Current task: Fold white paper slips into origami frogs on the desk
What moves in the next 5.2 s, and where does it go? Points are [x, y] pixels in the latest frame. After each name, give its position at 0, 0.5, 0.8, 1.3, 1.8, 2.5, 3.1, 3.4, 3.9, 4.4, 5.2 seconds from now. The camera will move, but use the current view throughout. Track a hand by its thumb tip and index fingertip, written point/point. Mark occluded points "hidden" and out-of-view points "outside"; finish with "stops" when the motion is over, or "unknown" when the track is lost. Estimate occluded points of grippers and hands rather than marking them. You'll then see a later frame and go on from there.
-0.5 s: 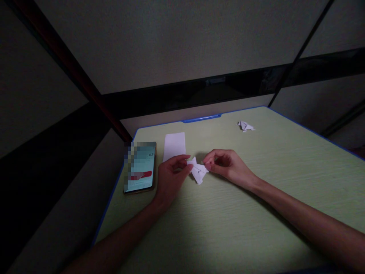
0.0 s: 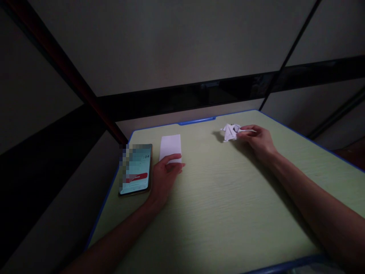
white origami frog: [230, 132] [240, 134] [239, 133] [236, 129] [233, 130] [218, 128] [220, 125] [221, 125] [226, 124] stops
left hand: [183, 164]/[181, 156] [183, 165]/[183, 159] [184, 165]/[183, 159] [184, 165]/[184, 160] [184, 166]/[185, 161] [184, 167]/[185, 162] [184, 168]/[186, 163] [184, 167]/[186, 163] [184, 167]/[186, 163] [185, 167]/[186, 163] [176, 167]/[178, 160]
right hand: [236, 135]/[240, 130] [250, 133]/[253, 130] [252, 137]/[252, 133] [248, 140]/[245, 134] [244, 140]/[233, 136] [228, 140]/[219, 132] [227, 133]/[225, 133] [230, 132]/[229, 133] [233, 131]/[232, 133] [232, 132]/[233, 131] [205, 169]/[206, 173]

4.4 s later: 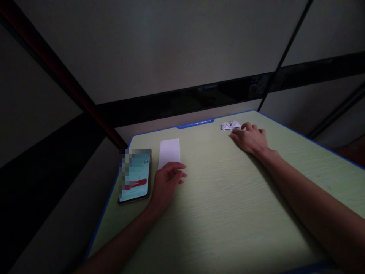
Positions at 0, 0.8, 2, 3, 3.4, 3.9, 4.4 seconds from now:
white paper slip: [169, 152] [171, 154] [178, 161] [177, 161] [177, 161] [172, 159] [169, 151]
stack of white paper slips: [169, 153] [171, 155] [177, 162] [177, 162] [177, 162] [171, 161] hidden
left hand: [184, 172]/[185, 168] [176, 171]/[178, 165] [188, 179]/[187, 179] [188, 181]/[188, 180] [184, 181]/[187, 182] [177, 172]/[178, 174] [150, 153]/[151, 158]
right hand: [231, 134]/[232, 134] [204, 173]/[206, 177] [199, 175]/[197, 178] [198, 175]/[197, 179] [197, 175]/[197, 178] [197, 182]/[189, 181] [185, 182]/[178, 167]

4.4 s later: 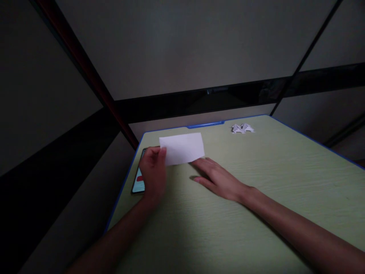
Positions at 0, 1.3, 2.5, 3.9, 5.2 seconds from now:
white paper slip: [182, 148] [204, 163] [205, 171] stops
left hand: [165, 148]/[165, 153] [202, 174]/[199, 164] [198, 170]/[191, 168] [199, 174]/[201, 170] [195, 168]/[195, 180]
right hand: [195, 179]/[189, 164] [207, 163]/[206, 159] [207, 166]/[208, 169] [207, 169]/[209, 172] [208, 163]/[209, 168]

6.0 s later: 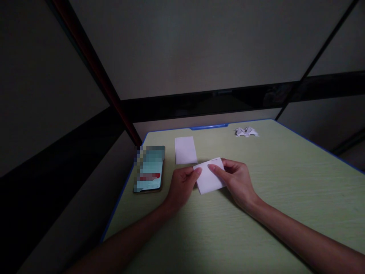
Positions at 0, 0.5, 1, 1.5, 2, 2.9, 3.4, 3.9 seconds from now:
white paper slip: [209, 176] [209, 174] [208, 174] [208, 175] [216, 191] [207, 172] [206, 169] [200, 167]
left hand: [201, 170]/[196, 183] [199, 166]/[197, 180] [198, 166]/[195, 181] [198, 167]/[195, 182] [210, 182]/[202, 195] [198, 170]/[193, 183] [195, 169]/[195, 180] [190, 166]/[188, 178]
right hand: [210, 166]/[211, 171] [215, 162]/[217, 166] [214, 162]/[216, 166] [214, 162]/[218, 168] [211, 171]/[220, 158] [218, 157]/[216, 152] [211, 161]/[216, 174] [207, 180]/[212, 173]

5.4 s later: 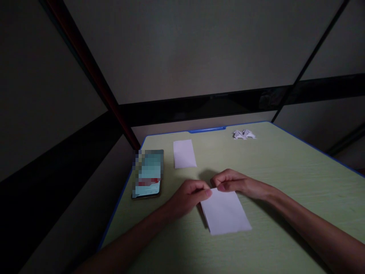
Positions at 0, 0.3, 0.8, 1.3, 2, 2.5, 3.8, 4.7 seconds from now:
white paper slip: [224, 210] [222, 221] [236, 216] [221, 200] [211, 200] [191, 175] [198, 182] [202, 185]
left hand: [213, 192]/[206, 202] [212, 195]/[205, 205] [208, 195]/[204, 207] [191, 169]/[198, 182] [203, 180]/[197, 195] [178, 163]/[178, 175] [187, 167]/[186, 180] [194, 172]/[195, 179]
right hand: [217, 190]/[231, 191] [215, 197]/[227, 201] [230, 191]/[238, 194] [224, 180]/[233, 186] [210, 183]/[220, 194] [225, 172]/[230, 182] [211, 183]/[211, 178] [213, 188]/[196, 176]

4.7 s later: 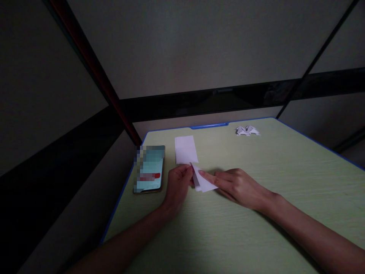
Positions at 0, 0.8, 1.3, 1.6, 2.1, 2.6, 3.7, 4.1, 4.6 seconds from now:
white paper slip: [204, 180] [206, 183] [205, 183] [204, 183] [204, 183] [201, 188] [207, 173] [206, 178] [212, 168]
left hand: [196, 168]/[196, 175] [200, 168]/[202, 174] [198, 167]/[204, 169] [197, 167]/[204, 168] [196, 167]/[202, 170] [196, 165]/[202, 172] [202, 171]/[197, 169] [203, 173]/[200, 174] [209, 175]/[208, 171]
right hand: [215, 184]/[197, 172] [215, 186]/[201, 177] [214, 186]/[202, 179] [214, 187]/[202, 180] [214, 186]/[202, 180] [211, 209]/[198, 186] [221, 157]/[223, 162] [214, 173]/[213, 172] [216, 165]/[219, 170]

